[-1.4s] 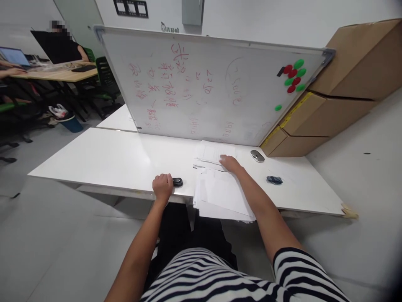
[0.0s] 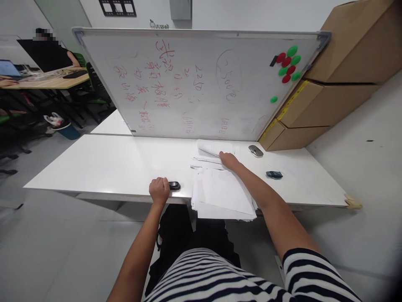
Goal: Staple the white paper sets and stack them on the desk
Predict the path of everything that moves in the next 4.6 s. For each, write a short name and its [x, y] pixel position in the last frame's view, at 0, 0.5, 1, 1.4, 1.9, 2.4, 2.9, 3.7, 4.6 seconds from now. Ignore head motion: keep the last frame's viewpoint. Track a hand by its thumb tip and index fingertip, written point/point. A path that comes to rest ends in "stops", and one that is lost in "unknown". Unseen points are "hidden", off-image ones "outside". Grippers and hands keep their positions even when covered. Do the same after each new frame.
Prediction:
white paper set: [213, 148] [211, 144] [206, 183] [206, 212] [208, 203] [218, 204] [218, 204] [245, 189] [270, 211]
left hand: [164, 180]/[166, 186] [165, 180]/[166, 186] [174, 177]/[178, 173] [190, 180]/[191, 179] [188, 182]/[177, 190] [192, 185]/[190, 186] [189, 185]/[185, 189] [186, 160]/[185, 167] [220, 182]/[211, 167]
right hand: [221, 157]/[222, 157] [223, 152]/[224, 153] [231, 184]/[229, 187] [228, 199]/[225, 204] [228, 195]/[224, 197] [232, 193]/[229, 195] [233, 193]/[232, 196] [296, 199]/[292, 197] [263, 192]/[258, 189]

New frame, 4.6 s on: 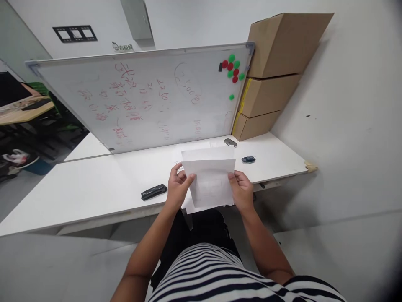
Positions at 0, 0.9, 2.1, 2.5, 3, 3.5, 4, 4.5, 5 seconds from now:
white paper set: [210, 179] [189, 161] [192, 194] [189, 195] [186, 196] [178, 199] [196, 192] [215, 188] [208, 188]
left hand: [193, 175]/[186, 164] [174, 171]/[175, 168] [146, 185]/[153, 191] [147, 186]/[154, 192] [146, 186]/[153, 193] [158, 188]/[158, 185] [150, 185]/[154, 193] stops
right hand: [230, 175]/[228, 174] [209, 180]/[216, 165] [198, 190]/[200, 188] unknown

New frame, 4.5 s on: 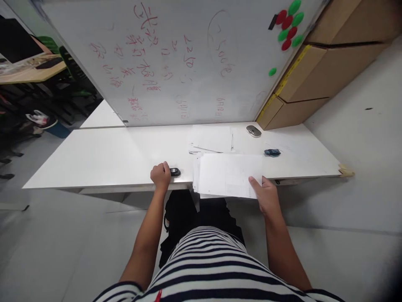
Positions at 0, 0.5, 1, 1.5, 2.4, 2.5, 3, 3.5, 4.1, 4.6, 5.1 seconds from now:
white paper set: hidden [212, 138] [211, 137] [211, 135] [209, 134] [207, 134] [208, 122] [215, 149] [224, 160] [221, 157] [219, 159]
left hand: [165, 163]/[167, 171] [165, 164]/[167, 171] [164, 164]/[166, 172] [165, 164]/[166, 172] [165, 164]/[166, 172] [165, 164]/[166, 172] [165, 165]/[166, 171] [193, 156]/[198, 151] [210, 158]/[206, 148] [209, 161]/[207, 156] [210, 159]/[196, 144]
right hand: [251, 176]/[249, 174] [233, 148]/[236, 139] [217, 150]/[214, 143] [218, 141]/[217, 140] [220, 144]/[217, 143] [218, 144]/[217, 142] [220, 134]/[219, 134] [241, 165]/[229, 158] [231, 161]/[247, 136] [233, 158]/[249, 137] [228, 163]/[230, 152]

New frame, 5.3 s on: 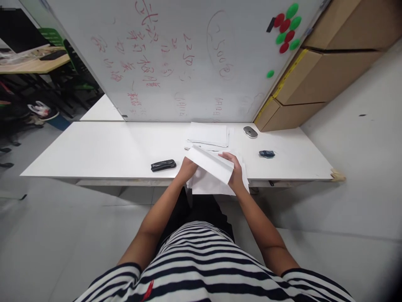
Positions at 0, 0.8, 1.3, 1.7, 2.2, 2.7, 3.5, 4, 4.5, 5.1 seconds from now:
white paper set: [209, 164] [155, 146] [195, 148] [196, 148] [204, 169] [190, 175] [182, 176] [207, 170] [219, 169] [216, 172]
left hand: [204, 159]/[201, 150] [159, 155]/[158, 153] [189, 158]/[187, 157] [199, 166]/[187, 160] [159, 158]/[161, 165] [155, 158]/[161, 165] [160, 161]/[163, 159] [156, 159]/[158, 159] stops
right hand: [222, 163]/[223, 154] [210, 179]/[211, 165] [197, 175]/[202, 160] [210, 164]/[214, 156] [213, 171]/[215, 166] [200, 171]/[199, 166] [191, 168]/[191, 166] [218, 162]/[219, 163] [238, 161]/[236, 162] [225, 153]/[227, 144]

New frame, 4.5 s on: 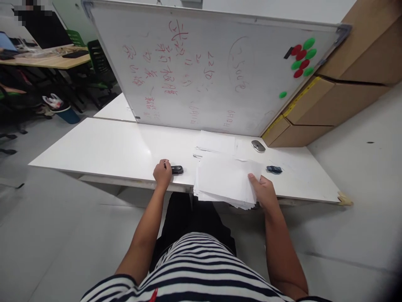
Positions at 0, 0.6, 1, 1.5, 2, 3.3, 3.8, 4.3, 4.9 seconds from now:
white paper set: [217, 143] [217, 143] [217, 143] [215, 142] [214, 141] [212, 144] [212, 145] [212, 147] [205, 143]
right hand: [251, 173]/[247, 173] [235, 164]/[238, 155] [220, 150]/[219, 149] [221, 152]/[219, 151] [225, 151]/[222, 148] [221, 149]/[220, 148] [221, 149]/[222, 149] [217, 149]/[218, 152] [214, 145]/[214, 148]

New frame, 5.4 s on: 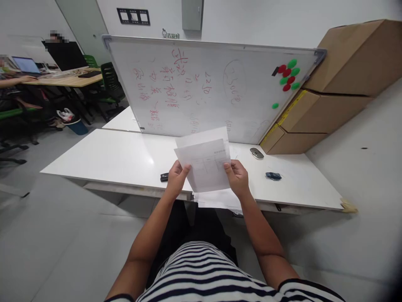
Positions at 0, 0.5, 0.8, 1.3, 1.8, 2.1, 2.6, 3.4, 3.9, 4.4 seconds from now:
black stapler: [168, 177] [168, 177] [168, 177] [168, 177] [177, 181] [174, 177] [172, 178] [175, 182] stops
white paper set: [204, 161] [220, 177] [220, 179] [210, 169] [216, 185] [202, 193] [198, 192] [191, 197] [190, 198] [218, 186]
left hand: [186, 167]/[187, 159] [209, 168]/[209, 163] [212, 174]/[210, 170] [198, 171]/[200, 168] [175, 171]/[176, 177] [168, 169]/[174, 176] [168, 170]/[175, 177] [177, 173]/[177, 180] [178, 175]/[178, 180] [173, 168]/[176, 179]
right hand: [226, 165]/[224, 165] [231, 179]/[233, 176] [227, 182]/[232, 174] [216, 190]/[214, 187] [229, 195]/[227, 194] [217, 198]/[215, 195] [213, 199]/[212, 196] [201, 203]/[200, 198] [200, 206]/[198, 198] [237, 193]/[234, 188]

